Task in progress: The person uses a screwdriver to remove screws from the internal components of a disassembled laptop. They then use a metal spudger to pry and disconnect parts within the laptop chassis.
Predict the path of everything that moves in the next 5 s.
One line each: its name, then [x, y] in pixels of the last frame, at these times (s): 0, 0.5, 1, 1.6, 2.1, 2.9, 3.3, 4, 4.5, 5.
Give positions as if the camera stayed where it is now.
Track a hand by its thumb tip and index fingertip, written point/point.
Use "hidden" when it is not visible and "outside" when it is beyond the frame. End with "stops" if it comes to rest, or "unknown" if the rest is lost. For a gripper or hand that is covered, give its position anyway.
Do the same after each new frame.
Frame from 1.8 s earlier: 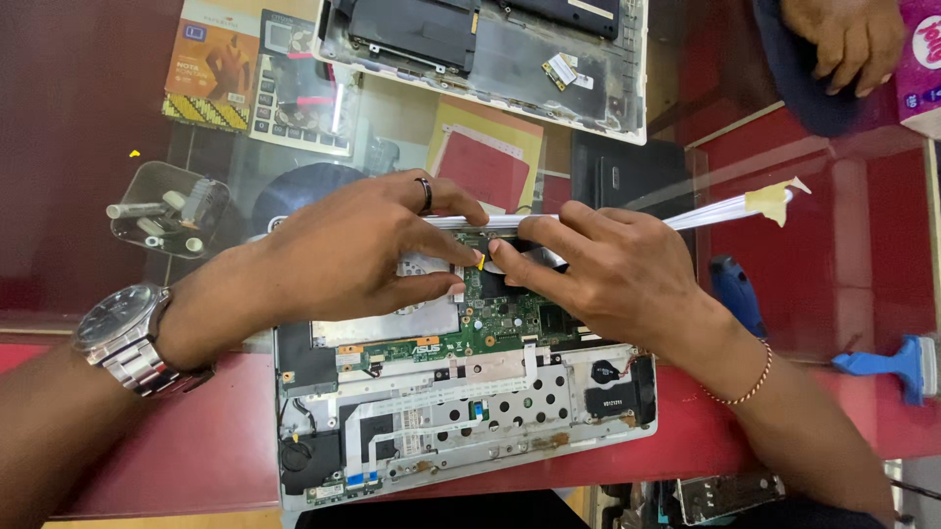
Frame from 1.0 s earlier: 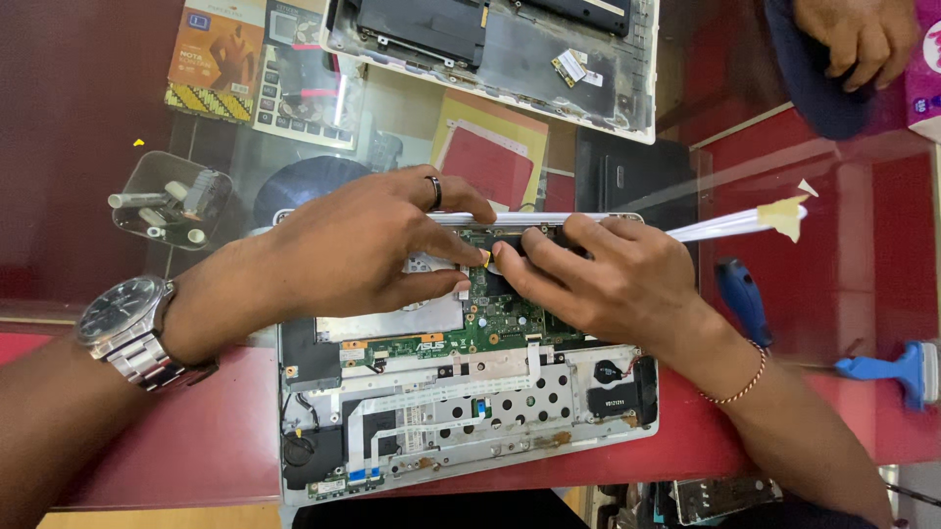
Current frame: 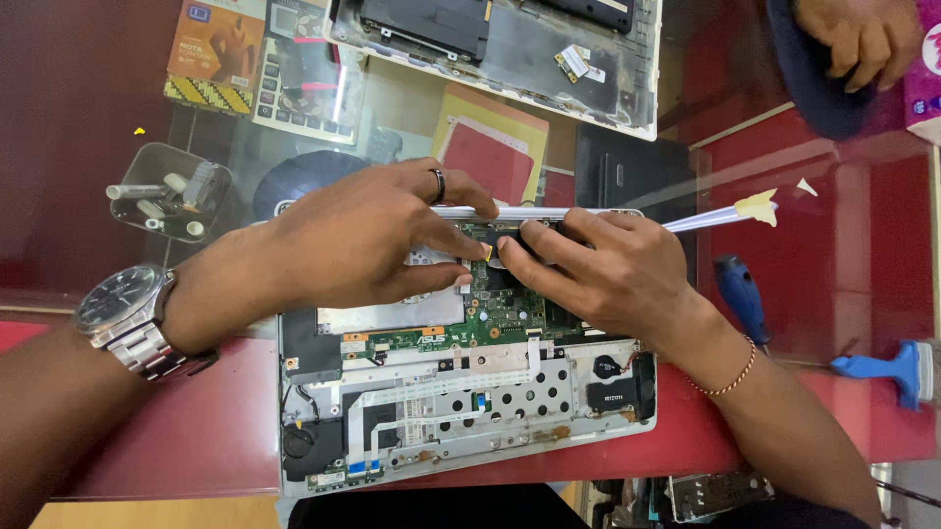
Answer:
blue-handled screwdriver: [747, 306] [747, 306] [747, 306] [747, 306] [747, 306] [747, 306] [747, 306] [747, 306] [736, 307] [899, 146]
metal knife (spudger) with taped handle: [673, 226] [675, 230] [681, 219] [678, 223] [681, 225] [819, 219] [801, 233] [785, 246] [838, 320] [838, 320]
left hand: [464, 279]/[482, 259] [466, 280]/[482, 259] [465, 279]/[484, 256] [464, 280]/[483, 259] [469, 279]/[485, 260] [471, 283]/[493, 264] [455, 279]/[484, 269] [431, 272]/[463, 258] [467, 283]/[487, 267] [530, 273]/[564, 247]
right hand: [531, 242]/[511, 248] [527, 239]/[511, 243] [529, 246]/[518, 243] [530, 241]/[517, 245] [532, 239]/[521, 244] [615, 208]/[610, 204] [846, 259]/[839, 224] [783, 253]/[794, 244] [722, 318]/[761, 305] [928, 175]/outside

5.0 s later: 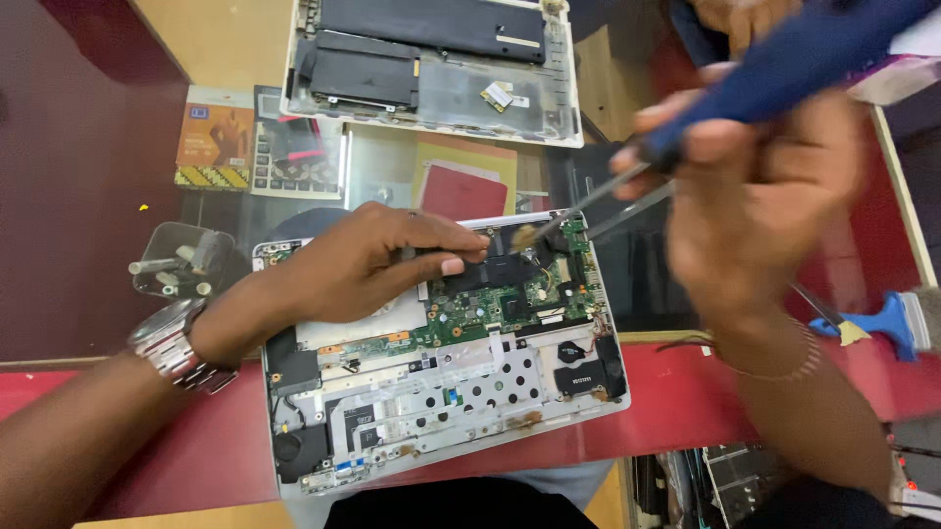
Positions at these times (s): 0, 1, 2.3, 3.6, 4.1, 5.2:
blue-handled screwdriver: [720, 115] [563, 151] [498, 196] [501, 144] [500, 163] [495, 148]
left hand: [460, 270]/[491, 246] [463, 259]/[478, 244] [469, 265]/[473, 252] [479, 248]/[466, 245] [475, 256]/[485, 242] [488, 254]/[472, 250]
right hand: [708, 130]/[734, 90] [529, 169]/[551, 145] [496, 236]/[490, 97] [478, 156]/[543, 54] [464, 178]/[514, 68] [474, 157]/[541, 45]

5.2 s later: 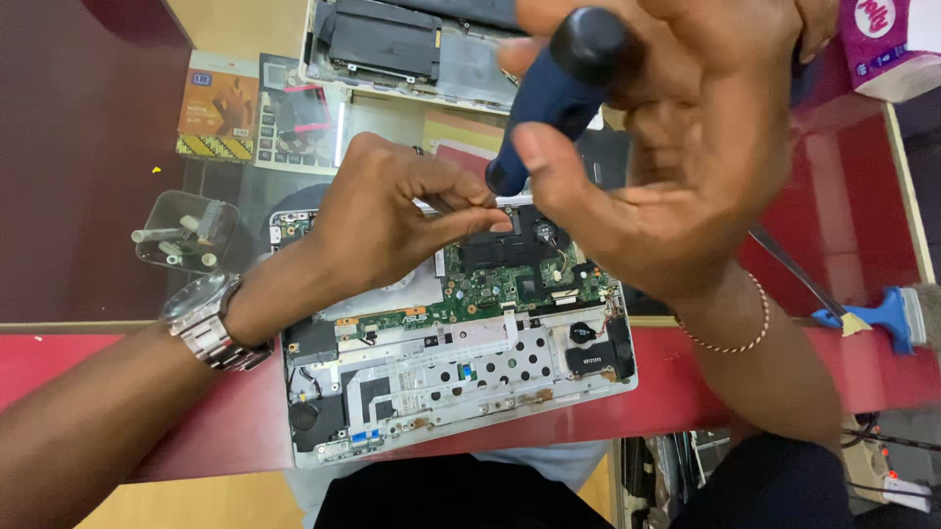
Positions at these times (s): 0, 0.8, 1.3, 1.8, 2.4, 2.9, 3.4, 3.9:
blue-handled screwdriver: [541, 118] [564, 141] [562, 138] [536, 123] [574, 146] [572, 167] [558, 149] [645, 126]
left hand: [514, 231]/[497, 226] [526, 236]/[489, 221] [502, 225]/[488, 226] [516, 236]/[499, 203] [520, 247]/[472, 219] [469, 260]/[492, 234] [475, 247]/[465, 226] [454, 252]/[472, 240]
right hand: [524, 125]/[611, 7] [531, 165]/[556, 34] [458, 205]/[578, 43] [480, 144]/[618, 1] [453, 156]/outside [479, 196]/[604, 51] [547, 151]/outside [659, 110]/outside

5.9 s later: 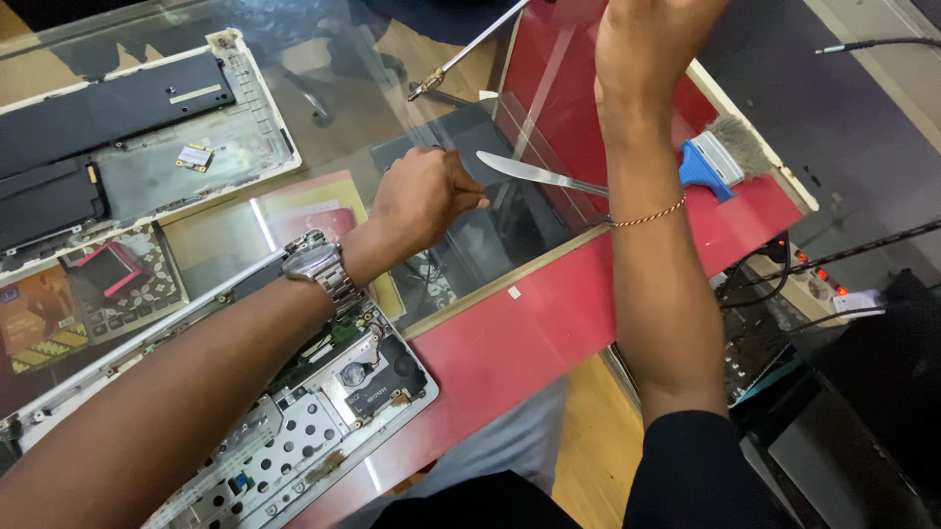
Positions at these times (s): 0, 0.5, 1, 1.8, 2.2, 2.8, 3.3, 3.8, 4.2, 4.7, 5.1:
blue-handled screwdriver: hidden hidden hidden outside outside [562, 0] [555, 3] [546, 6] [546, 10] [547, 10] [551, 0]
left hand: [477, 197]/[490, 193] [482, 196]/[493, 193] [493, 200]/[478, 210] [363, 147]/[362, 153] [257, 129]/[248, 155] [274, 140]/[253, 173] [209, 159]/[218, 139] [207, 158]/[223, 158] [162, 173]/[182, 168] [176, 154]/[181, 152] [360, 170]/[363, 161]

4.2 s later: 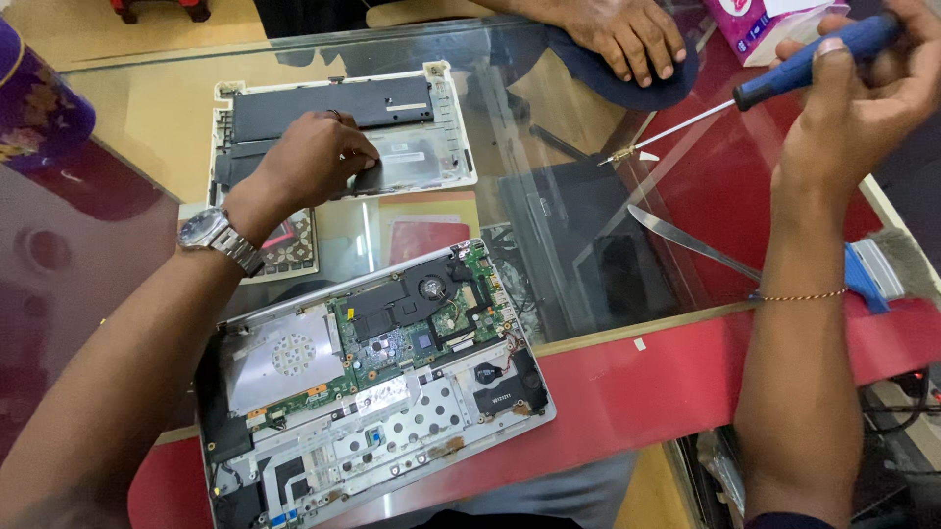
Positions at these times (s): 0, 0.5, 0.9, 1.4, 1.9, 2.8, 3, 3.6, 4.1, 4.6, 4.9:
blue-handled screwdriver: [751, 94] [753, 94] [766, 88] [769, 88] [761, 90] [760, 93] [755, 96] [750, 96] [738, 99] [642, 131] [641, 171]
left hand: [364, 160]/[379, 159] [384, 148]/[386, 147] [520, 194]/[524, 187] [545, 200]/[548, 204] [554, 195]/[537, 208] [502, 141]/[499, 157] [444, 98]/[431, 106] [439, 138]/[438, 130] [401, 126]/[397, 115] [311, 329]/[322, 302] [333, 362]/[345, 326]
right hand: [834, 49]/[890, 3] [838, 49]/[892, 4] [855, 34]/outside [853, 33]/[902, 11] [846, 39]/[897, 18] [846, 46]/[897, 7] [843, 49]/[895, 6] [835, 50]/[878, 6] [818, 51]/[865, 12] [704, 73]/[744, 29] [640, 101]/[663, 64]

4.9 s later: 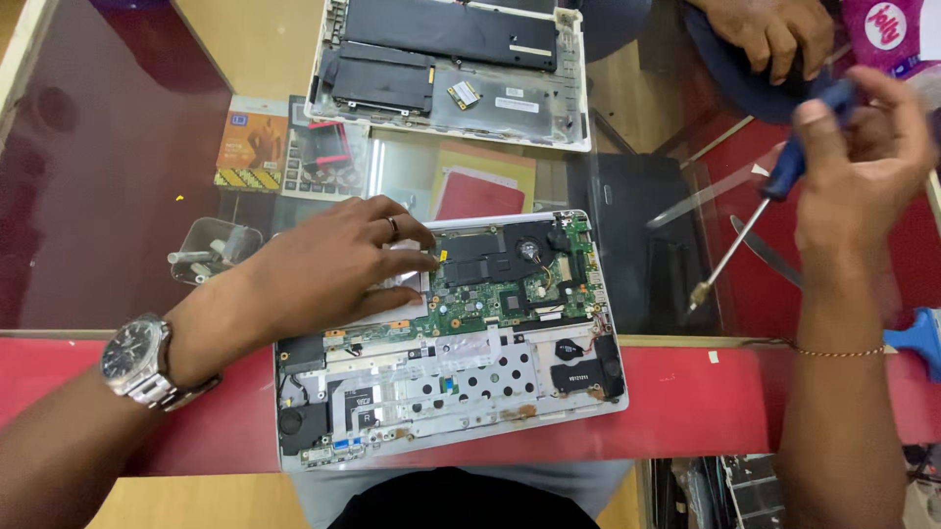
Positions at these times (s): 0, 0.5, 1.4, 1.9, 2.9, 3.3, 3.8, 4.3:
blue-handled screwdriver: [778, 182] [716, 215] [594, 163] [526, 172] [501, 190] [462, 200] [469, 201] [459, 213]
left hand: [422, 298]/[436, 264] [422, 291]/[434, 270] [461, 279]/[491, 243] [456, 281]/[478, 269] [454, 282]/[477, 261] [466, 276]/[477, 260] [483, 278]/[475, 271] [475, 280]/[492, 261]
right hand: [808, 107]/[854, 74] [698, 166]/[722, 143] [635, 141]/[728, 34] [535, 189]/[629, 78] [473, 268]/[580, 106] [466, 226]/[507, 124] [499, 212]/[510, 143] [476, 234]/[481, 109]

